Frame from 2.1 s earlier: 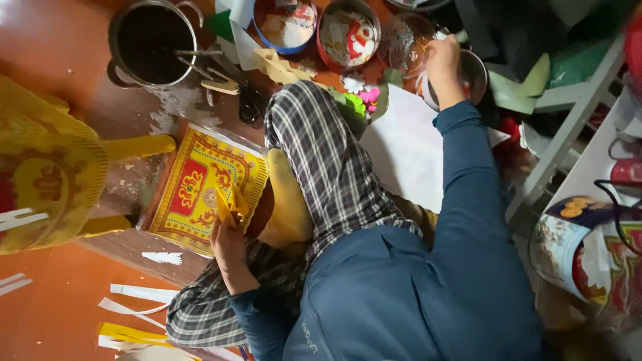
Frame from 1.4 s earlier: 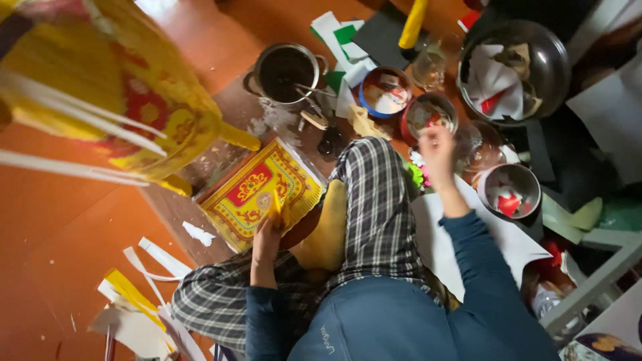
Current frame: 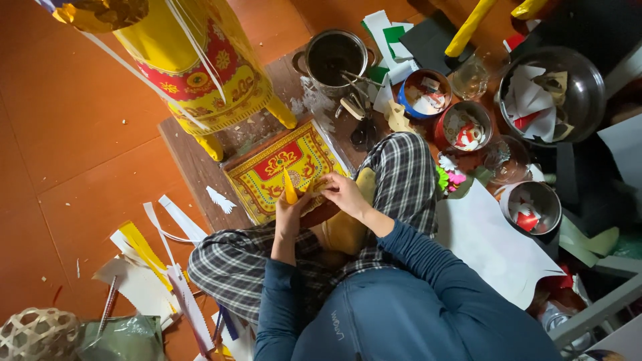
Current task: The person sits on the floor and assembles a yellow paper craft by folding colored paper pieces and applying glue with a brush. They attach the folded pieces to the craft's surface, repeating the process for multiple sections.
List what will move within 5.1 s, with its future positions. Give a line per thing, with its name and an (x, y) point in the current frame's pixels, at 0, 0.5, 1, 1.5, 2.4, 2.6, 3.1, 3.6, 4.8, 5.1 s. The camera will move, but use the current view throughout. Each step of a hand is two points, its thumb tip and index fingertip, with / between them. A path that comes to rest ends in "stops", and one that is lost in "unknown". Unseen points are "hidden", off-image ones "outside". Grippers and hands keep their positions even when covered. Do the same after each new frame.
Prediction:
folded yellow paper piece: (289, 187) (296, 188) (299, 187) (303, 178) (315, 178) (315, 177) (316, 177) (315, 182) (297, 177) (286, 182)
thin glue brush: (354, 86) (354, 86) (354, 86) (354, 86) (354, 86) (354, 86) (354, 86) (354, 86) (354, 86) (351, 66)
left hand: (311, 193)/(302, 195) (314, 199)/(307, 196) (315, 200)/(310, 194) (310, 192)/(306, 183) (318, 191)/(316, 194) (318, 191)/(316, 197) (316, 193)/(312, 201) (316, 197)/(313, 201) (300, 203)/(305, 189) (295, 208)/(301, 193)
right hand: (321, 193)/(317, 179) (321, 196)/(308, 192) (319, 200)/(312, 200) (320, 185)/(323, 176) (315, 183)/(317, 158) (315, 184)/(317, 160) (317, 179)/(321, 158) (318, 182)/(321, 160) (318, 165)/(324, 146) (353, 80)/(352, 81)

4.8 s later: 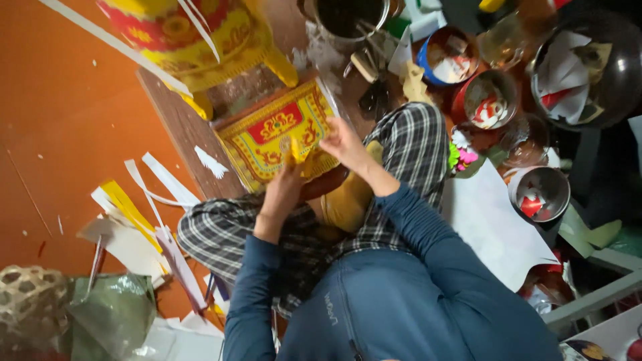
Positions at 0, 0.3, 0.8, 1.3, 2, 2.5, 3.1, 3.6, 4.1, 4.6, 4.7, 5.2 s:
folded yellow paper piece: (295, 151) (284, 158) (291, 168) (293, 166) (250, 145) (252, 146) (252, 145) (257, 147) (256, 147) (266, 150) (263, 147) (288, 126)
thin glue brush: (373, 44) (357, 23) (340, 25) (349, 27) (311, 145) (298, 158) (300, 155) (306, 150) (308, 152) (344, 59) (350, 34) (361, 51)
left hand: (298, 179)/(303, 165) (293, 186)/(300, 170) (297, 189)/(300, 179) (300, 187)/(298, 187) (264, 153)/(269, 155) (262, 154)/(269, 156) (261, 154)/(269, 153) (261, 158)/(269, 163) (261, 158)/(269, 159) (271, 160)/(277, 157) (273, 161)/(279, 157) (298, 152)/(299, 152)
right hand: (318, 141)/(325, 119) (361, 43)/(360, 44) (374, 49)/(363, 42) (377, 65)/(370, 53) (354, 155)/(344, 147) (341, 162)/(330, 160) (341, 162)/(330, 159) (344, 153)/(335, 152) (347, 154)/(338, 151) (370, 77)/(360, 70) (372, 54)/(365, 50) (306, 145)/(292, 141)

